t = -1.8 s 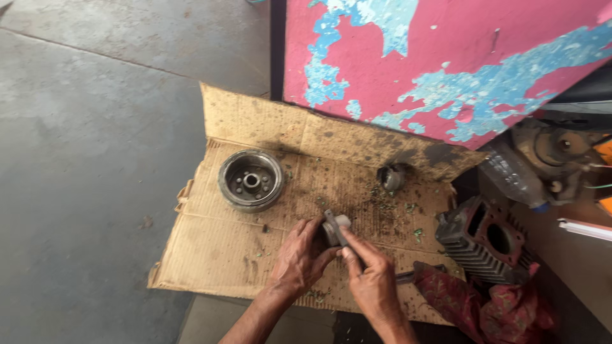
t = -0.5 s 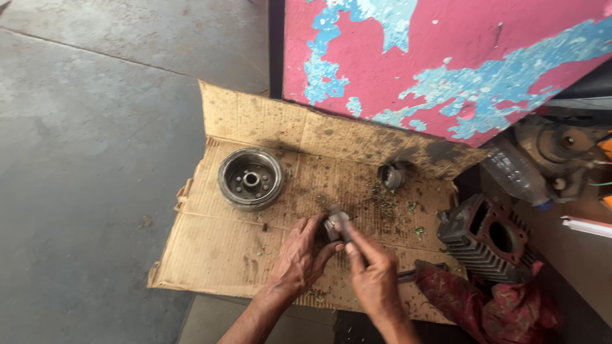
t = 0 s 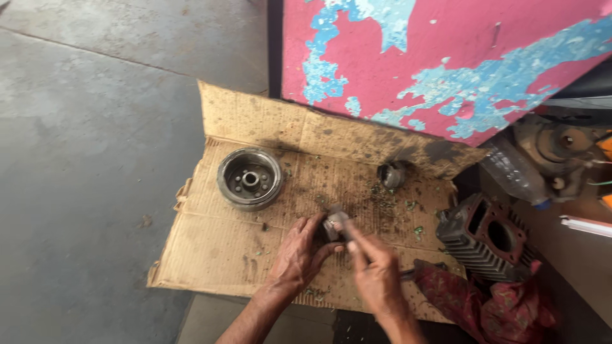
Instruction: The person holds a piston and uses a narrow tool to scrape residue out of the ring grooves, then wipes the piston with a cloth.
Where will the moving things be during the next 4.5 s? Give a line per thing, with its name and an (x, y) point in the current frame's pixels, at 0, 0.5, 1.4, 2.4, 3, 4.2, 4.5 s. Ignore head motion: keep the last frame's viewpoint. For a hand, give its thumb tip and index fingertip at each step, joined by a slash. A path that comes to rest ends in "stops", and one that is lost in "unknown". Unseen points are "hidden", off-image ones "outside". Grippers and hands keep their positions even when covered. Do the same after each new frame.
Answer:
silver metal piston: (335, 226) (331, 227) (334, 232) (334, 224) hidden (453, 252) (433, 238)
narrow flat metal blade: (344, 231) (345, 229) (336, 229) (396, 299) stops
dark red patterned cloth: (486, 307) (486, 307) (486, 307) (494, 303) (318, 291) (451, 305) (515, 304)
left hand: (342, 248)/(321, 213) (337, 250)/(319, 213) (336, 257)/(322, 219) (345, 246)/(324, 213) (360, 261)/(363, 243) (442, 322)/(436, 203) (427, 294)/(423, 194)
right hand: (351, 250)/(348, 229) (351, 246)/(348, 222) (343, 249)/(340, 225) (475, 305)/(508, 298) (373, 227)/(372, 208) (514, 225)/(497, 230) (566, 278)/(576, 271)

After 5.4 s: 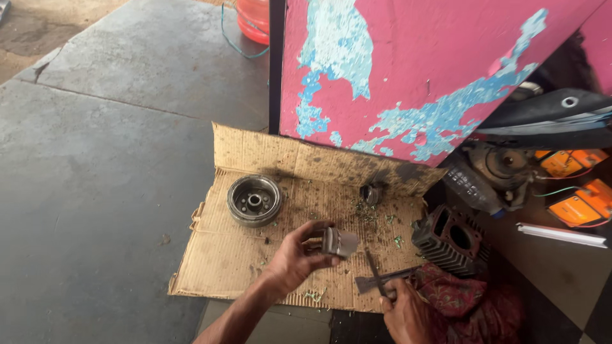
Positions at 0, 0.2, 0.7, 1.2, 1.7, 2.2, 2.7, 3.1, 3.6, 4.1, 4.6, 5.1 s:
silver metal piston: (339, 243) (327, 243) (311, 247) (322, 249) (324, 251) (327, 254) stops
narrow flat metal blade: (379, 282) (383, 287) (368, 268) (387, 251) (383, 246) (389, 241) (389, 231) (384, 232) stops
left hand: (334, 252)/(334, 222) (326, 253)/(318, 231) (318, 248)/(309, 228) (324, 258)/(315, 238) (336, 263)/(320, 235) (338, 268)/(323, 245) (342, 267)/(324, 244) (341, 266)/(322, 241) (341, 265)/(321, 241) (341, 265)/(322, 244) (342, 264)/(322, 241) (342, 268)/(319, 240)
right hand: (382, 301)/(389, 295) (385, 302)/(386, 293) (375, 277)/(360, 269) (374, 257)/(368, 256) (351, 254)/(348, 252) (358, 248)/(352, 250) (360, 237)/(359, 240) (354, 241)/(352, 245) stops

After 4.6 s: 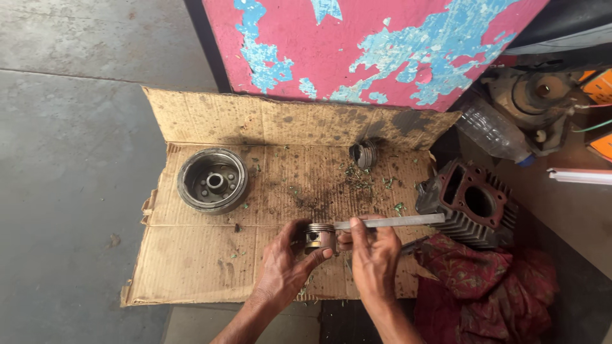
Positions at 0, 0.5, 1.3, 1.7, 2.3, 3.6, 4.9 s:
narrow flat metal blade: (388, 222) (386, 224) (392, 221) (385, 221) (385, 219) (392, 209) (374, 208)
left hand: (334, 251)/(310, 222) (336, 254)/(307, 220) (341, 254)/(313, 224) (340, 253)/(314, 223) (340, 255)/(314, 222) (331, 257)/(313, 231) (331, 262)/(313, 242)

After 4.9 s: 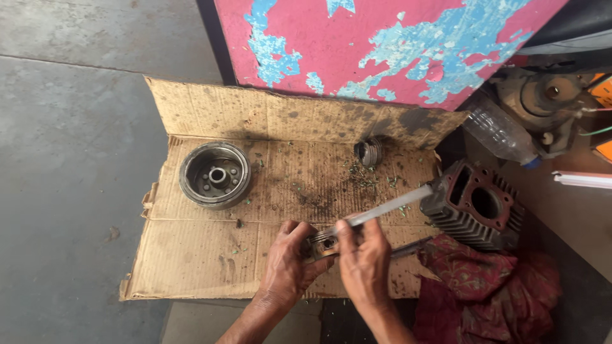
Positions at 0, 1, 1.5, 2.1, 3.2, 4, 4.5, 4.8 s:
narrow flat metal blade: (380, 210) (393, 216) (387, 214) (380, 211) (396, 209) (400, 208) (389, 209) (387, 210)
left hand: (335, 264)/(317, 242) (334, 275)/(322, 226) stops
right hand: (346, 224)/(347, 223) (354, 224)/(356, 220) (352, 223)/(352, 222) (347, 223)/(346, 224) (356, 219)/(358, 218) (361, 217)/(361, 217) (352, 223)/(355, 222) (348, 226)/(350, 225)

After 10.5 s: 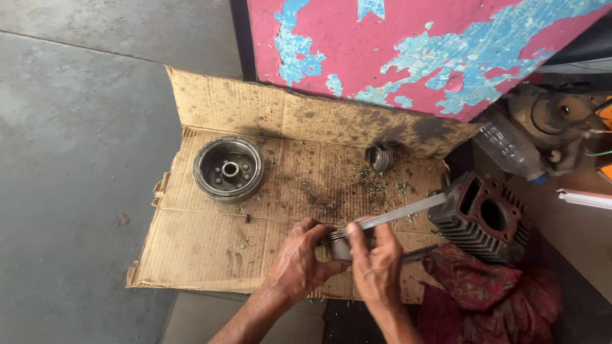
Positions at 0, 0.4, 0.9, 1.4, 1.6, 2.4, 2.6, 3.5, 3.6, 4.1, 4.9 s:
narrow flat metal blade: (394, 214) (404, 213) (404, 211) (387, 215) (401, 213) (407, 213) (390, 212) (388, 214) (398, 212) (401, 211) (384, 214)

